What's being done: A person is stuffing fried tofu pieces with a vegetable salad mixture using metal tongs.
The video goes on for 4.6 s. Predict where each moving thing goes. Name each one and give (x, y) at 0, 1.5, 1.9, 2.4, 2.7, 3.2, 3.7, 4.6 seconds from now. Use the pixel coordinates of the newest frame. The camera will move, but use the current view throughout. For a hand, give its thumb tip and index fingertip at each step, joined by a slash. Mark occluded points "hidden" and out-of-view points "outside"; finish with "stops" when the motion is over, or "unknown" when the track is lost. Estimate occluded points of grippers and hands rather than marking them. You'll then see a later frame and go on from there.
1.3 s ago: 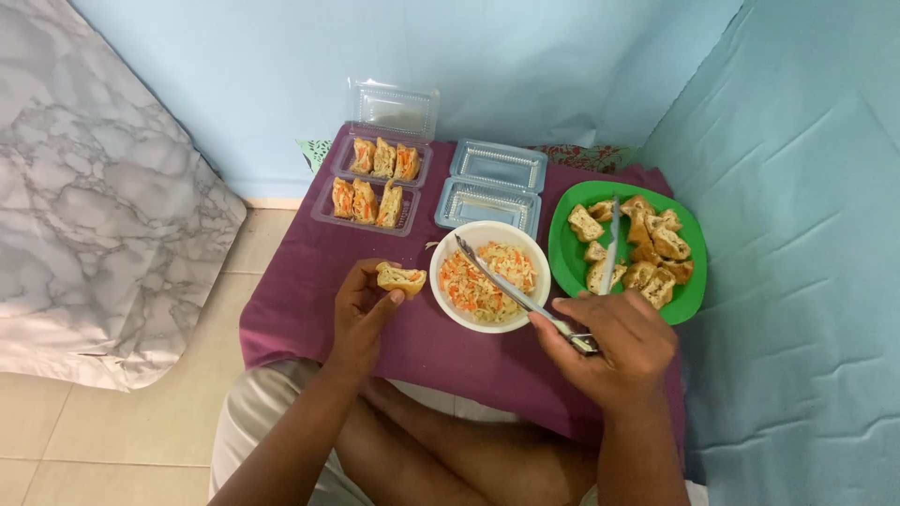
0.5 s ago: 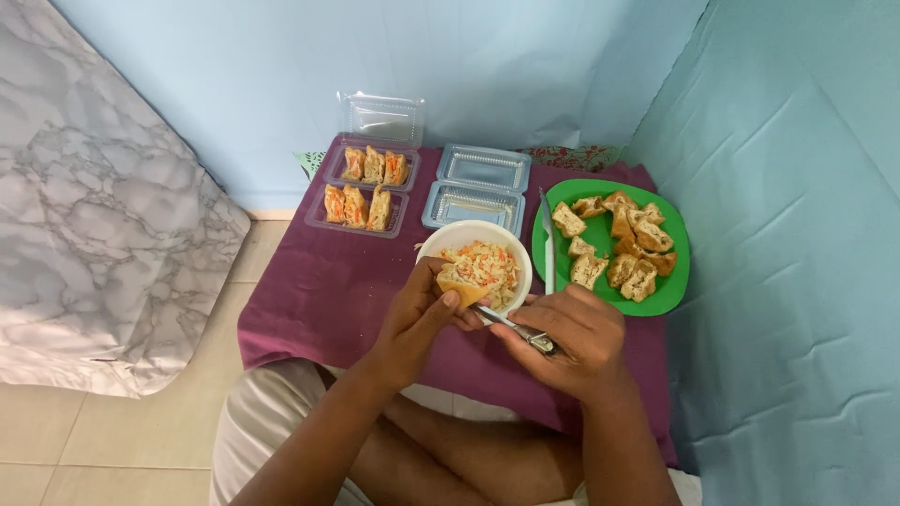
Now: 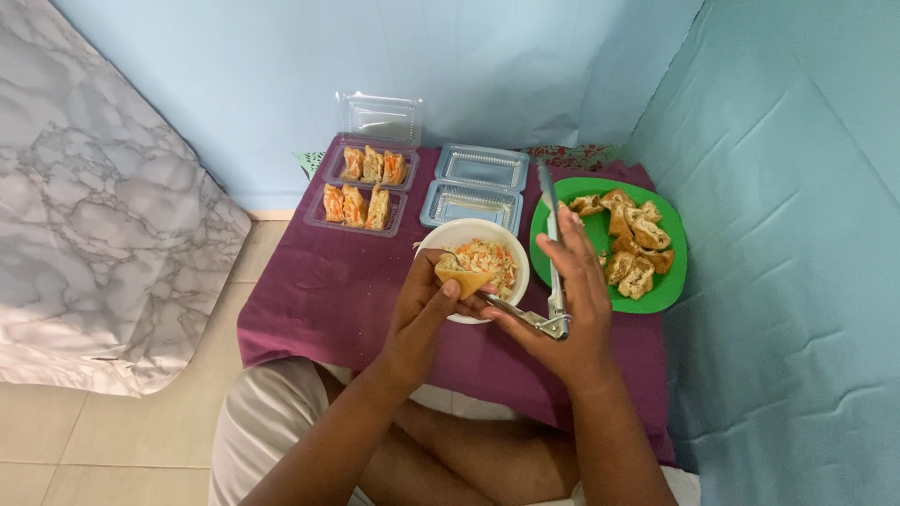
metal tongs: (548, 288) (528, 272) (518, 277) (414, 230) (405, 209) (426, 238) (438, 286) (445, 288)
stuffed fried tofu piece: (463, 278) (380, 243) (381, 233) (377, 231) (377, 232) (380, 238) (391, 243) (413, 260)
left hand: (445, 282)/(458, 267) (379, 253)/(359, 229) (382, 243)/(366, 226) (374, 246)/(363, 223) (372, 246)/(365, 224) (372, 254)/(369, 229) (388, 258)/(384, 233) (406, 269)/(408, 242)
right hand: (486, 306)/(539, 234) (517, 282)/(548, 263) (503, 286)/(534, 271) (406, 247)/(412, 210) (403, 235)/(410, 200) (420, 244)/(423, 216) (419, 286)/(450, 274) (418, 292)/(453, 269)

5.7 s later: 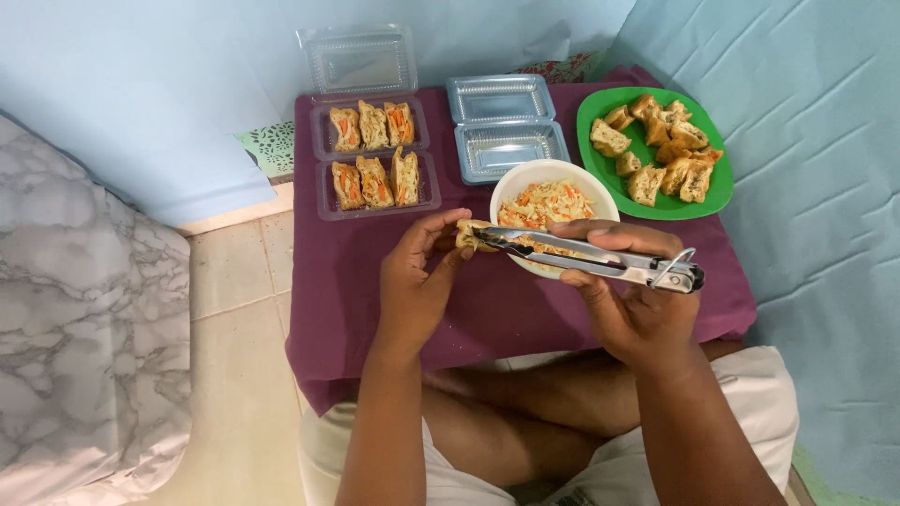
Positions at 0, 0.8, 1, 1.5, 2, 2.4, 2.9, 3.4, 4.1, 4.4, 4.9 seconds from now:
metal tongs: (588, 254) (624, 216) (630, 142) (604, 136) (584, 132) (577, 129) (577, 128) (569, 134) (573, 132) (570, 133) (585, 131)
stuffed fried tofu piece: (474, 236) (472, 231) (465, 230) (477, 183) (470, 195) (472, 200) (475, 191) (475, 190) (477, 191) (475, 192) (468, 191)
left hand: (470, 248)/(466, 213) (469, 246)/(458, 212) (461, 245)/(446, 211) (473, 194)/(455, 169) (467, 209)/(446, 183) (470, 214)/(449, 189) (472, 206)/(451, 180) (473, 206)/(456, 178) (475, 204)/(458, 180) (476, 206)/(456, 182) (473, 203)/(449, 182)
right hand: (551, 269)/(595, 237) (617, 234)/(663, 185) (653, 143)/(671, 83) (652, 124)/(629, 63) (631, 118)/(616, 78) (622, 116)/(611, 75) (605, 127)/(600, 92) (589, 140)/(587, 106) (592, 134)/(592, 101) (582, 141)/(586, 106) (607, 133)/(604, 95)

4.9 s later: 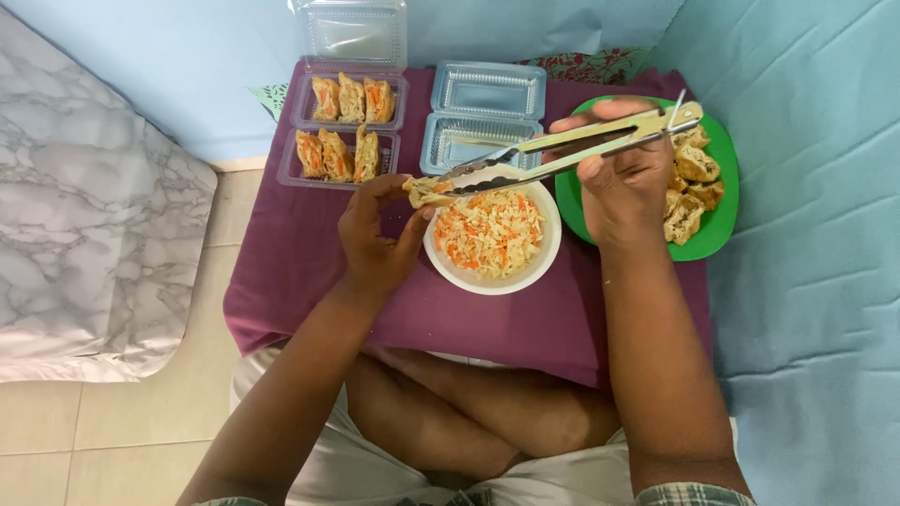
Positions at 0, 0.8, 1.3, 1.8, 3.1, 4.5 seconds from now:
metal tongs: (565, 150) (543, 154) (577, 146) (536, 173) (567, 181) (533, 193)
right hand: (585, 159)/(602, 110) (538, 175)/(547, 108) (601, 140)/(609, 77) (524, 194)/(529, 150) (567, 217)/(559, 135) (530, 225)/(524, 162)

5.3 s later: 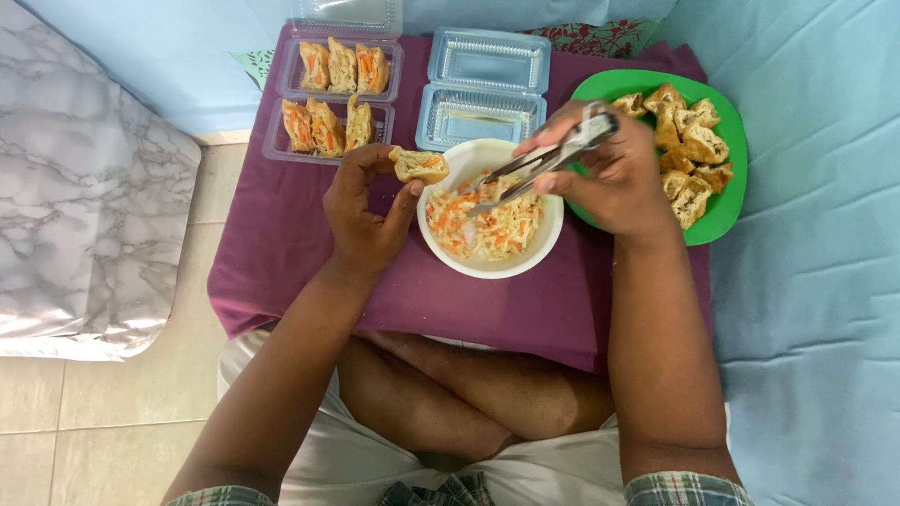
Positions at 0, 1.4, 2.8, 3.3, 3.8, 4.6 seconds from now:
metal tongs: (546, 160) (566, 158) (564, 131) (571, 129) (572, 130) (585, 143)
stuffed fried tofu piece: (419, 164) (406, 162) (460, 169) (461, 168) (463, 168) (440, 181)
left hand: (421, 182)/(391, 150) (406, 179)/(381, 148) (389, 195)/(417, 174) (394, 200)/(417, 161) (388, 185)/(383, 155) (447, 200)/(432, 167)
right hand: (535, 188)/(549, 144) (561, 183)/(580, 116) (568, 143)/(602, 90) (574, 141)/(608, 89) (571, 141)/(606, 89) (591, 159)/(606, 76)

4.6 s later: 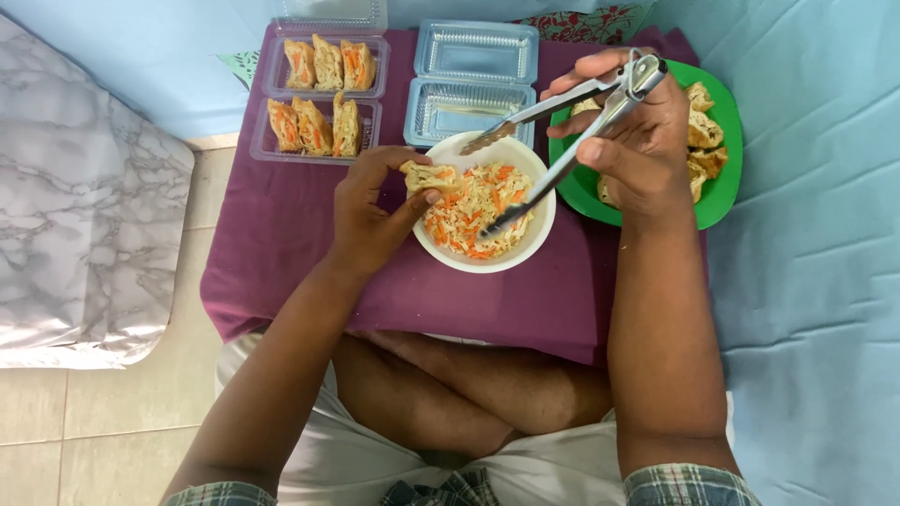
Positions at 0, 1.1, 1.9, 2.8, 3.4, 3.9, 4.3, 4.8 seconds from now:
metal tongs: (574, 134) (574, 143) (561, 145) (539, 162) (565, 140) (573, 142) (573, 177) (570, 174)
stuffed fried tofu piece: (429, 177) (410, 166) (426, 152) (441, 149) (429, 149) (425, 148) (422, 145) (418, 144)
left hand: (437, 196)/(420, 162) (421, 181)/(401, 152) (433, 177)/(424, 137) (447, 169)/(434, 134) (436, 167)/(423, 134) (433, 166)/(422, 135) stops
right hand: (581, 150)/(593, 63) (553, 189)/(551, 81) (542, 182)/(539, 99) (543, 208)/(519, 188) (564, 190)/(541, 175) (578, 187)/(552, 165) (579, 240)/(541, 179) (575, 243)/(532, 181)

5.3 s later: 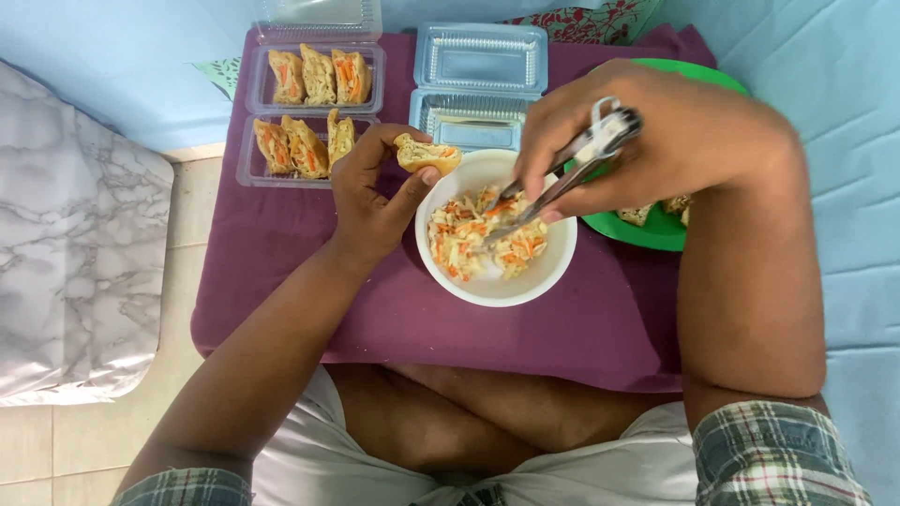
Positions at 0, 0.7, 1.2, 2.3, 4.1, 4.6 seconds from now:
metal tongs: (560, 176) (586, 159) (522, 185) (522, 200) (538, 194) (561, 187)
right hand: (567, 223)/(531, 195) (576, 212)/(557, 184) (539, 229)/(498, 207) (541, 241)/(505, 202) (557, 237)/(516, 190) (545, 227)/(513, 197)

